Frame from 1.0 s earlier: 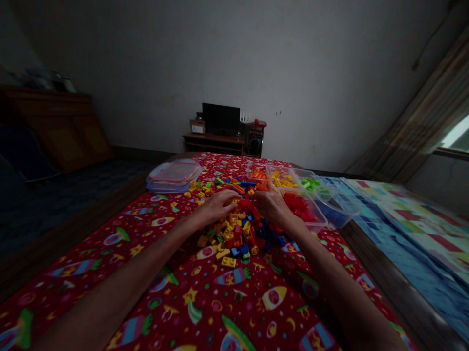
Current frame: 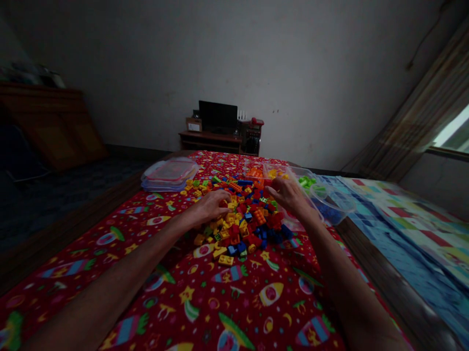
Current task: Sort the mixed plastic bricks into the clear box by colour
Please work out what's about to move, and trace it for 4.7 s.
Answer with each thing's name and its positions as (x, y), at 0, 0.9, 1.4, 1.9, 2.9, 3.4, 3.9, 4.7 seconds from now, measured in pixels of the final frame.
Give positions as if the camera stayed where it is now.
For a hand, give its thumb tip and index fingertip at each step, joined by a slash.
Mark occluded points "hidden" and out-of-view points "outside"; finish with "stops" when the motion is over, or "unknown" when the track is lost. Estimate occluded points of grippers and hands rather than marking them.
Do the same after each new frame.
left hand: (230, 210)/(230, 206) (227, 204)/(231, 199) (227, 197)/(232, 198) (227, 208)/(233, 200) (226, 207)/(232, 186) (223, 211)/(233, 195) (225, 210)/(232, 200) (231, 205)/(234, 199)
right hand: (267, 187)/(271, 191) (257, 218)/(262, 215) (261, 209)/(253, 207) (256, 203)/(257, 202) (238, 207)/(230, 204) (246, 199)/(246, 199) (279, 170)/(280, 170) (260, 194)/(259, 200)

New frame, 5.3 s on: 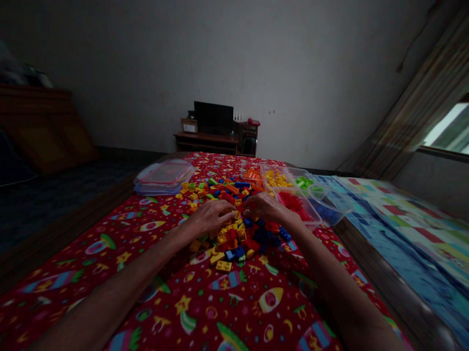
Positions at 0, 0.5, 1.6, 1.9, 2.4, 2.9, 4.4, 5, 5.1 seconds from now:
small red brick: hidden (237, 201) (248, 193) (290, 186) hidden hidden hidden hidden hidden
left hand: (235, 213)/(236, 213) (235, 211)/(236, 207) (235, 209)/(232, 212) (233, 210)/(232, 213) (229, 207)/(230, 210) (225, 206)/(226, 210) (238, 216)/(240, 216) (237, 205)/(232, 193) (238, 205)/(233, 194)
right hand: (246, 213)/(243, 211) (249, 209)/(233, 200) (253, 195)/(248, 194) (292, 185)/(288, 183) (265, 202)/(262, 206) (259, 205)/(255, 208) (260, 209)/(254, 207) (241, 212)/(233, 199) (240, 212)/(233, 200)

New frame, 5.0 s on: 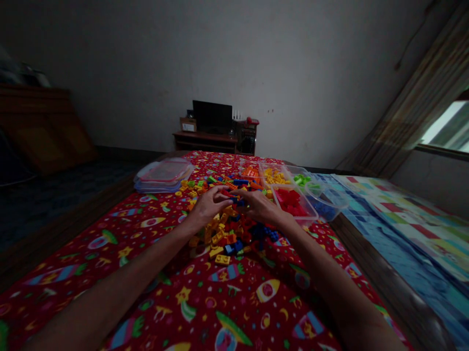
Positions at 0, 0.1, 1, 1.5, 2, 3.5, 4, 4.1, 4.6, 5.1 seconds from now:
small blue brick: hidden hidden hidden hidden hidden hidden hidden hidden (241, 198) (318, 181)
left hand: (235, 202)/(230, 190) (236, 201)/(232, 191) (272, 264)/(279, 260) (293, 255)/(296, 252) (258, 221)/(257, 220) (229, 210)/(231, 209) (229, 224)/(229, 220) (232, 222)/(231, 218) (238, 199)/(235, 205) (234, 196)/(234, 201)
right hand: (239, 208)/(231, 196) (238, 208)/(231, 197) (325, 174)/(322, 174) (308, 166)/(302, 167) (297, 170)/(291, 171) (254, 203)/(250, 193) (250, 199)/(248, 190) (250, 197)/(246, 190) (239, 204)/(236, 200) (320, 178)/(320, 176)

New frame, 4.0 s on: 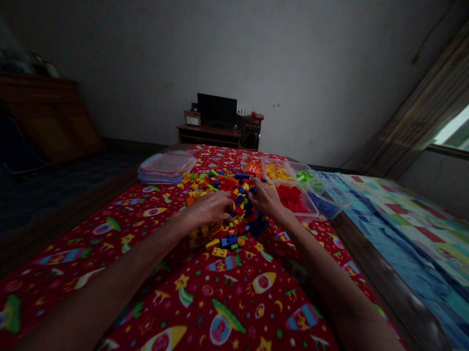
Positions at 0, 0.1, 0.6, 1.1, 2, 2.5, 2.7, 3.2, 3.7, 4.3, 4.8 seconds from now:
small blue brick: hidden hidden (241, 192) (320, 178) hidden hidden hidden hidden hidden hidden hidden
long yellow brick: hidden hidden hidden hidden hidden hidden hidden hidden (231, 194) (251, 183) (270, 170)
left hand: (228, 217)/(228, 214) (231, 215)/(230, 212) (238, 192)/(235, 198) (234, 189)/(234, 194) (223, 203)/(225, 201) (230, 192)/(230, 192) (211, 190)/(212, 188) (210, 201)/(216, 197) (226, 194)/(226, 197) (222, 190)/(223, 193) (190, 197)/(193, 192)
right hand: (251, 193)/(248, 184) (250, 191)/(247, 184) (238, 198)/(236, 193) (323, 175)/(323, 173) (239, 204)/(240, 203) (239, 198)/(238, 197) (264, 184)/(263, 181) (287, 180)/(286, 179) (243, 200)/(239, 191) (259, 189)/(258, 185) (270, 166)/(269, 166)

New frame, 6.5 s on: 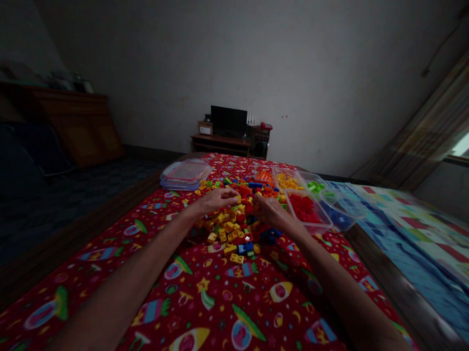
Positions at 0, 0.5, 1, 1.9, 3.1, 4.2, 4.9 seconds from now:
small yellow brick: hidden hidden hidden hidden (241, 204) (288, 175) hidden
left hand: (241, 201)/(240, 200) (241, 197)/(235, 207) (232, 196)/(229, 201) (235, 204)/(232, 209) (239, 208)/(246, 200) (214, 187)/(217, 191) (213, 189)/(214, 184)
right hand: (254, 212)/(253, 208) (255, 211)/(255, 210) (287, 171)/(289, 169) (261, 209)/(259, 211) (254, 213)/(249, 215) (286, 177)/(284, 174) (269, 196)/(263, 195)

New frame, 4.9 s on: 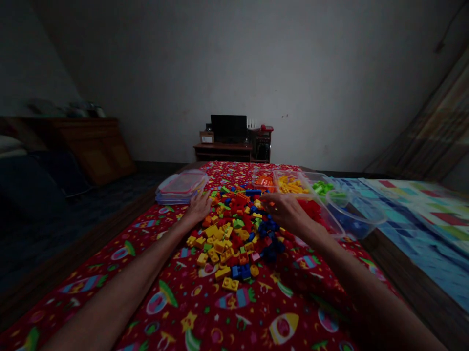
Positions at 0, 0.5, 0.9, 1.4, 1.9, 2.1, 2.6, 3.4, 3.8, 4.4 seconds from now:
pile of mixed plastic bricks: (234, 231) (237, 232) (236, 232) (236, 233) (233, 238) (232, 237) (237, 239) stops
left hand: (209, 200)/(211, 194) (228, 196)/(232, 193) unknown
right hand: (265, 205)/(260, 204) (254, 224)/(252, 230) (255, 224)/(254, 229) (258, 223)/(257, 228) (258, 222)/(256, 228) (256, 225)/(254, 229) (265, 208)/(262, 211) (262, 214)/(261, 217) (262, 219)/(261, 221) (269, 208)/(274, 216)

